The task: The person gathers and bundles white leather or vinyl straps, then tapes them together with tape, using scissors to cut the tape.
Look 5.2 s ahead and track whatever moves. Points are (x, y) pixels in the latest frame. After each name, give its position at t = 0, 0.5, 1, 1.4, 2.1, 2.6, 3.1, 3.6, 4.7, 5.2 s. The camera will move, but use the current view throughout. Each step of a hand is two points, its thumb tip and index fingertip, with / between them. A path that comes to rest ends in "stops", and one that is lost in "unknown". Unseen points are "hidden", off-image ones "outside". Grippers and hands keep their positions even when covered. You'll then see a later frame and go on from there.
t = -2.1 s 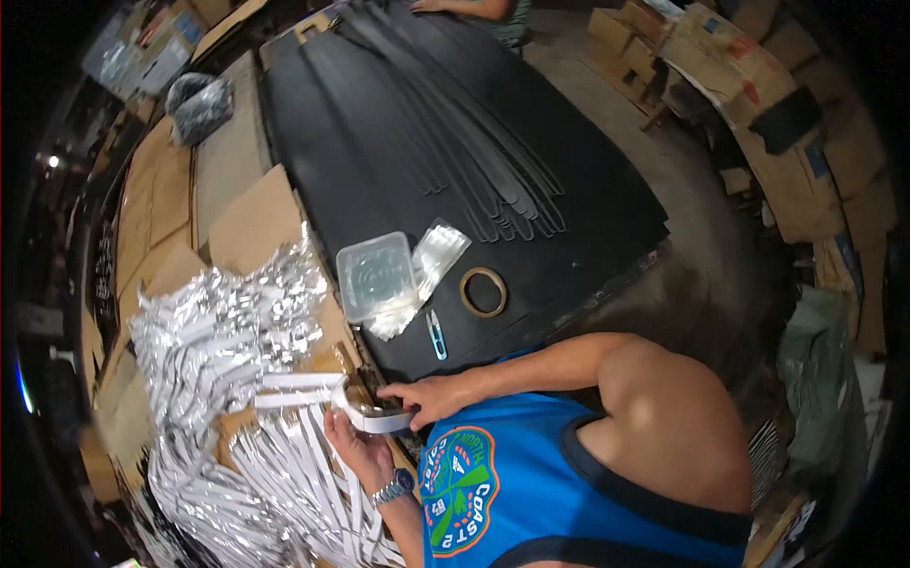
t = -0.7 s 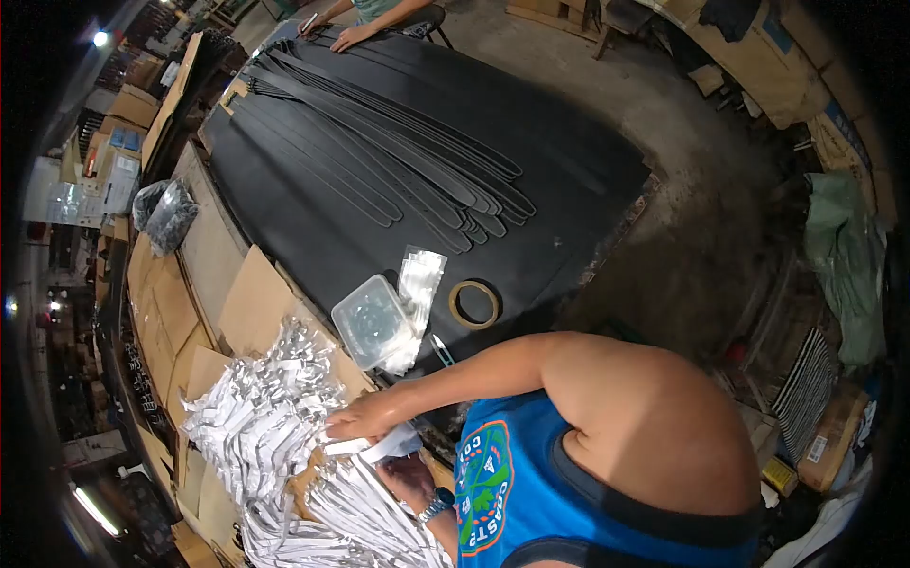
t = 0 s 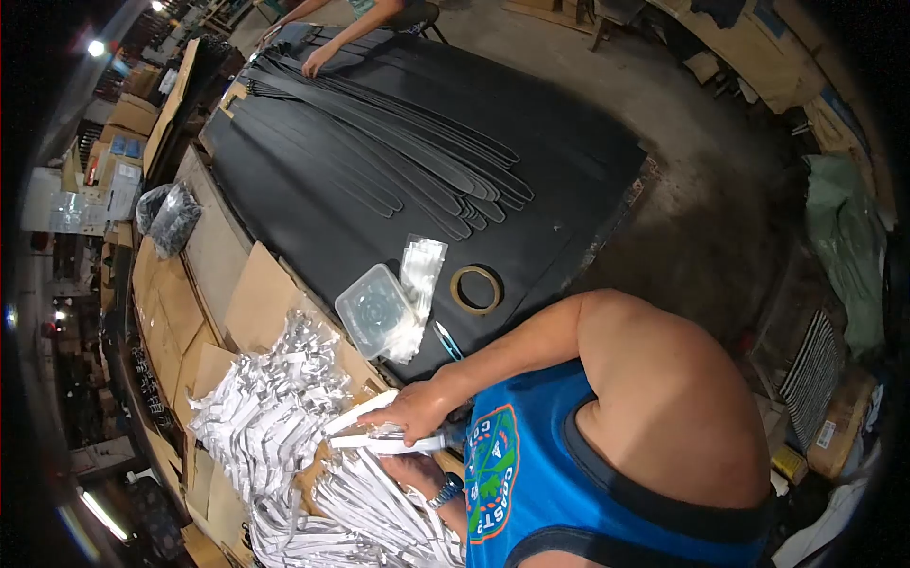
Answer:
bundle of white straps in clear sleeves: (375, 433) (384, 437) (377, 429) (379, 429) (358, 446) (366, 447) stops
left hand: (377, 446)/(380, 425) (376, 449)/(381, 431) (362, 453)/(370, 437) (376, 438)/(381, 437) (376, 454)/(373, 452) (385, 456)/(380, 450) (381, 455)/(379, 450) (381, 453)/(378, 447) (386, 448)/(385, 444) (388, 446)/(385, 442)
right hand: (413, 448)/(359, 416) (356, 471)/(314, 446) (425, 412)/(412, 397) (444, 395)/(432, 379) (437, 367)/(429, 356) (410, 287)/(403, 282) (417, 310)/(406, 290) (405, 300)/(408, 297) (406, 294)/(407, 292) (402, 301)/(399, 297)

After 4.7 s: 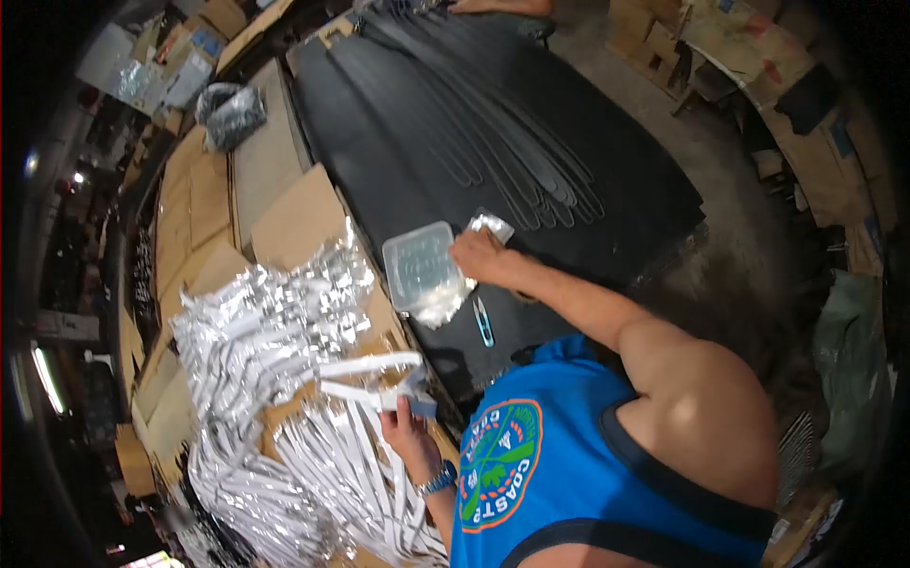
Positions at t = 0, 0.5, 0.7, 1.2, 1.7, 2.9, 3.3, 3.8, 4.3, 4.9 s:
bundle of white straps in clear sleeves: (384, 388) (380, 385) (381, 385) (368, 393) (359, 398) (360, 405) (360, 406) (361, 401) (368, 395) (369, 390)
left hand: (398, 399)/(397, 396) (401, 398)/(399, 393) (402, 398)/(400, 395) (385, 402)/(387, 402) (370, 405)/(381, 410) (353, 418)/(383, 415) (354, 415)/(387, 419) (373, 405)/(386, 408) (402, 403)/(376, 386) (397, 402)/(383, 395)
right hand: (463, 259)/(463, 258) (460, 263)/(456, 259) (452, 259)/(449, 256) (428, 308)/(415, 293) (423, 386)/(405, 375) (404, 418)/(389, 403) (406, 419)/(394, 403) (409, 416)/(398, 402) (414, 410)/(404, 399) (420, 408)/(408, 397)

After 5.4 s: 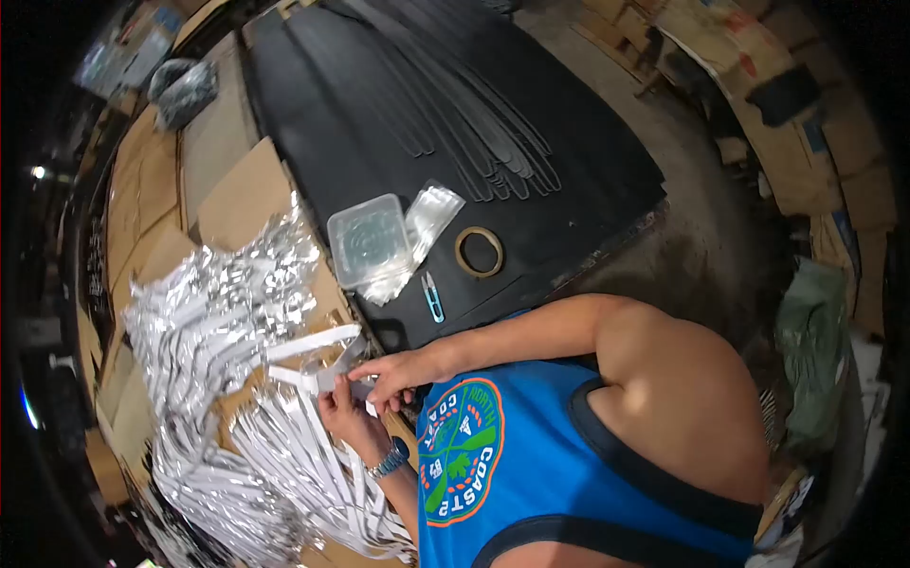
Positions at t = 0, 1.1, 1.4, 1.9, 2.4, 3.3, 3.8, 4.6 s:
long black strap: hidden (545, 106) (545, 106) (545, 106) (545, 106) (552, 115) (557, 107) (573, 107)
left hand: (331, 380)/(336, 387) (334, 383)/(324, 381) (327, 391)/(320, 386) (329, 376)/(325, 375) (332, 381)/(325, 377) (331, 378)/(324, 372) (332, 373)/(327, 371) (331, 382)/(319, 381)
right hand: (372, 399)/(358, 385) (383, 377)/(374, 366) (443, 298)/(433, 292) (608, 188)/(611, 163) (606, 188)/(616, 168) (600, 207)/(610, 201) (608, 203)/(614, 204) (415, 317)/(416, 311)

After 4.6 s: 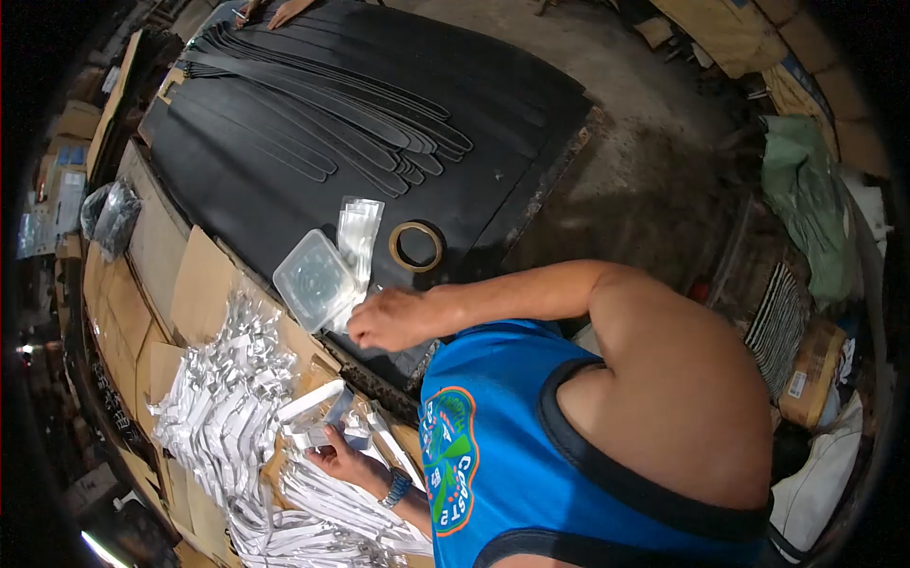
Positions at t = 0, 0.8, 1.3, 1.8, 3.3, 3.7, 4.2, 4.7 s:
bundle of white straps in clear sleeves: (318, 417) (321, 413) (321, 418) (316, 406) (203, 561) (189, 554) (101, 493) (204, 428)
left hand: (324, 429)/(316, 430) (356, 414)/(335, 411) (361, 406)/(338, 406) (361, 416)/(371, 401) outside/(166, 556) outside/(141, 563) (97, 516)/(96, 510) (195, 428)/(199, 433)
right hand: (365, 346)/(365, 339) (319, 414)/(319, 402) (351, 430)/(335, 424) (361, 434)/(346, 429) (317, 474)/(274, 457) (339, 450)/(305, 429) (335, 417)/(305, 395) (326, 372)/(306, 350)

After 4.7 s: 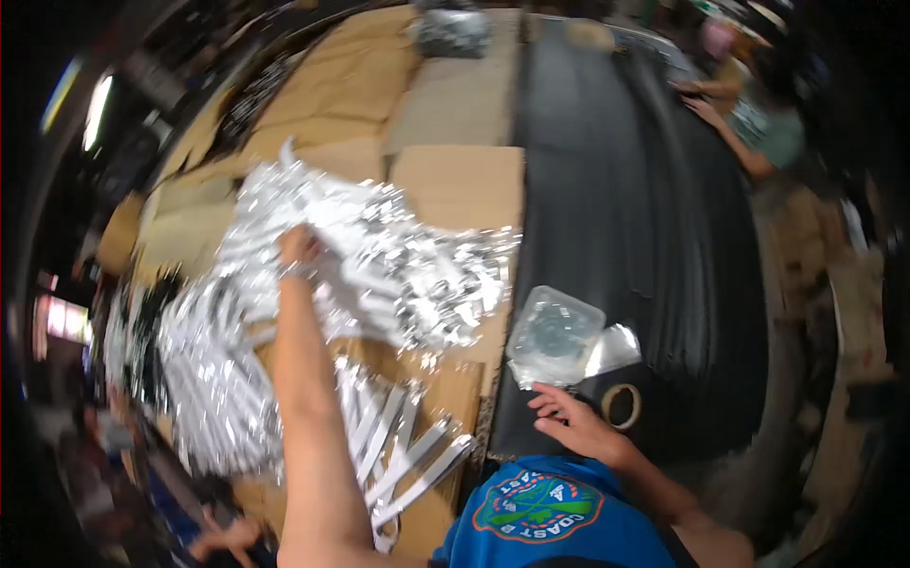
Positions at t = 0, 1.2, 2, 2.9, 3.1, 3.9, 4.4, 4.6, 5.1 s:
left hand: (310, 233)/(306, 239) (379, 286)/(347, 252) unknown
right hand: (540, 426)/(537, 389) (559, 448)/(566, 439) (550, 456)/(553, 453) (547, 452)/(550, 450) (546, 452)/(550, 450) (548, 453)/(549, 449) (547, 458)/(550, 453) (554, 465)/(552, 460) (539, 468)/(539, 463)

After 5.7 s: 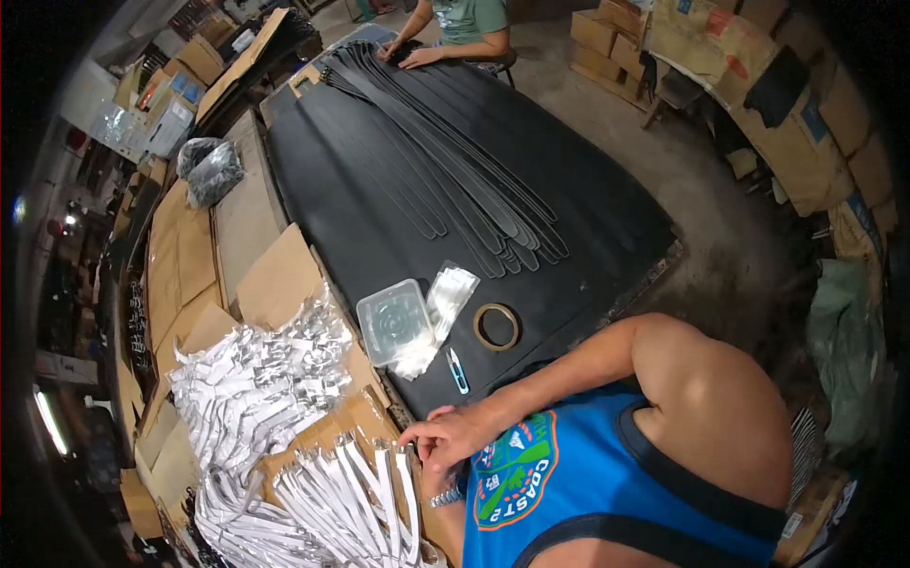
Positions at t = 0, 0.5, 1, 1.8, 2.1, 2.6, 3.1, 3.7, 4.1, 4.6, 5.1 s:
left hand: (459, 441)/(429, 417) (456, 433)/(436, 408) (463, 426)/(451, 404) (464, 432)/(464, 411) (462, 424)/(458, 410) (456, 411)/(451, 399) (457, 408)/(452, 396) (457, 406)/(453, 395) (458, 408)/(453, 397) (458, 409)/(453, 400) (463, 412)/(458, 404)
right hand: (436, 467)/(399, 442) (429, 454)/(395, 429) (427, 456)/(393, 434) (430, 457)/(404, 441) (438, 450)/(411, 439) (435, 442)/(415, 431) (431, 434)/(414, 424) (430, 435)/(413, 425) (430, 438)/(413, 427) (433, 437)/(415, 423) (434, 431)/(415, 418)

